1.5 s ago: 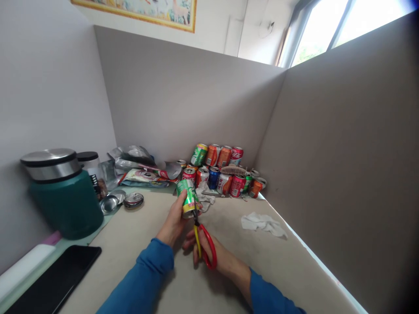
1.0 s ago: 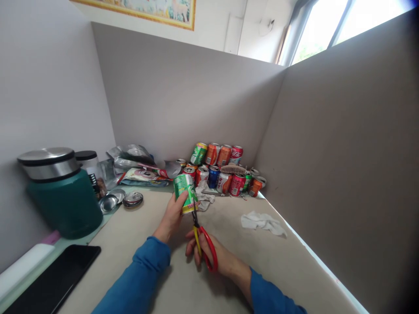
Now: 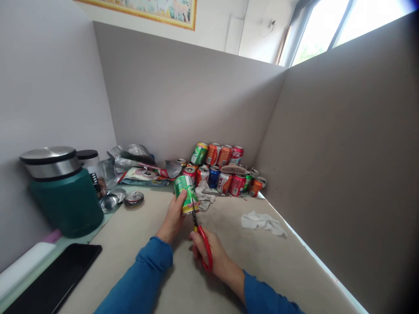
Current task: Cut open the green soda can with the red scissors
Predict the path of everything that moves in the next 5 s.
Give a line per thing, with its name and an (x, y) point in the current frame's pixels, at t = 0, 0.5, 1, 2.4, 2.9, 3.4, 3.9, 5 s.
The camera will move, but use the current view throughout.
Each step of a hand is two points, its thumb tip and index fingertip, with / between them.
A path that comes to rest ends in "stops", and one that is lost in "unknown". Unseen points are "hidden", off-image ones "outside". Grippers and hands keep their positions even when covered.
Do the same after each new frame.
left hand: (187, 189)/(192, 190) (187, 189)/(191, 189) (187, 190)/(192, 192) (176, 191)/(190, 198) (179, 191)/(189, 197) (185, 190)/(192, 195) unknown
right hand: (190, 230)/(190, 241) (191, 229)/(190, 241) (199, 224)/(189, 238) (192, 233)/(189, 244) (191, 234)/(190, 244) (192, 232)/(190, 241) (198, 232)/(190, 237) (194, 232)/(189, 240)

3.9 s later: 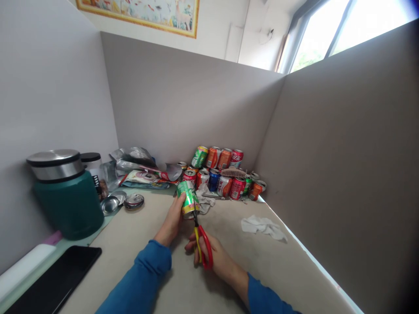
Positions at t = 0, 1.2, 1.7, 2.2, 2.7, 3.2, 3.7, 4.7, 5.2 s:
green soda can: hidden (187, 196) (188, 197) (188, 198) (187, 197) (186, 197) (184, 197) (171, 194) (179, 198)
scissors with red and yellow handles: (200, 235) (201, 237) (201, 236) (200, 236) (201, 236) (201, 237) (199, 236) (194, 244) (199, 237)
right hand: (198, 235)/(190, 241) (193, 236)/(188, 244) (193, 234)/(190, 244) (194, 233)/(192, 246) (194, 233)/(191, 246) (193, 235)/(189, 245) (193, 232)/(190, 244) (187, 243)/(189, 255) (201, 232)/(186, 242)

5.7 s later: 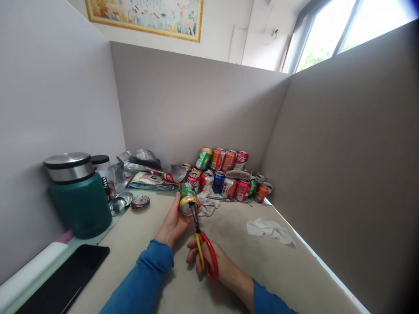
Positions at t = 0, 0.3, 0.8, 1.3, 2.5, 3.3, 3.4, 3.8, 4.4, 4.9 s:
green soda can: (188, 199) (190, 200) (192, 202) (192, 199) (192, 200) (193, 199) (193, 199) (195, 200) (196, 202) (198, 205)
scissors with red and yellow handles: (202, 242) (204, 240) (207, 241) (205, 244) (207, 241) (207, 241) (207, 241) (208, 240) (210, 240) (212, 242)
left hand: (181, 192)/(192, 194) (187, 194)/(194, 197) (192, 199)/(198, 202) (193, 201)/(197, 198) (195, 201)/(196, 193) (194, 200)/(196, 193) (194, 200)/(197, 194) (194, 200)/(199, 196) (197, 200)/(204, 202) (197, 201)/(207, 211)
right hand: (202, 239)/(189, 248) (205, 236)/(190, 246) (209, 234)/(191, 247) (202, 237)/(191, 250) (202, 235)/(195, 250) (201, 235)/(197, 249) (201, 235)/(197, 249) (202, 235)/(197, 248) (205, 231)/(198, 247) (206, 231)/(199, 245)

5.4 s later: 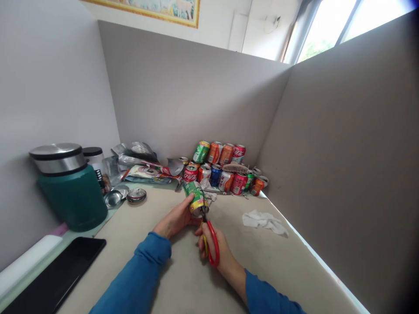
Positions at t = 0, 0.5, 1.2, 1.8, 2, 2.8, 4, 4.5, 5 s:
green soda can: (196, 199) (195, 198) (193, 193) (192, 190) (193, 192) (195, 197) (193, 196) (192, 191) (191, 191)
left hand: (194, 194)/(206, 204) (194, 193)/(206, 202) (192, 192)/(198, 192) (191, 190)/(195, 190) (192, 191)/(197, 191) (193, 194)/(203, 201) (193, 193)/(200, 197) (191, 192)/(194, 189) (191, 192)/(194, 187)

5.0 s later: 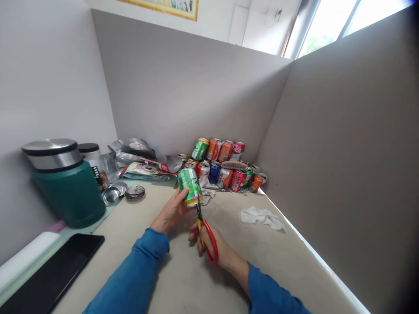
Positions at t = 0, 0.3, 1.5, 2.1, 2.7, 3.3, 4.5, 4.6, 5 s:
left hand: (190, 189)/(192, 183) (191, 189)/(192, 182) (191, 190)/(194, 184) (190, 189)/(195, 187) (190, 189)/(196, 188) (192, 189)/(199, 191) (191, 188)/(197, 190) stops
right hand: (200, 224)/(191, 232) (200, 223)/(191, 232) (196, 225)/(196, 236) (194, 225)/(198, 238) (195, 223)/(196, 235) stops

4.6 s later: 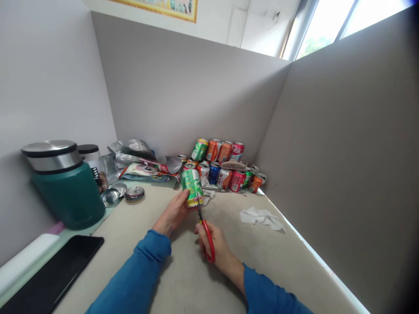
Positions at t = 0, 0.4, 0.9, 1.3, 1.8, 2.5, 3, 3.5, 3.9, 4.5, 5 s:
left hand: (190, 189)/(196, 189) (190, 189)/(196, 188) (192, 189)/(198, 189) (192, 190)/(197, 189) (195, 193)/(197, 188) (194, 192)/(198, 192) (194, 194)/(196, 192) (195, 196)/(192, 180) (197, 196)/(195, 183) (194, 194)/(193, 181) (194, 194)/(195, 184)

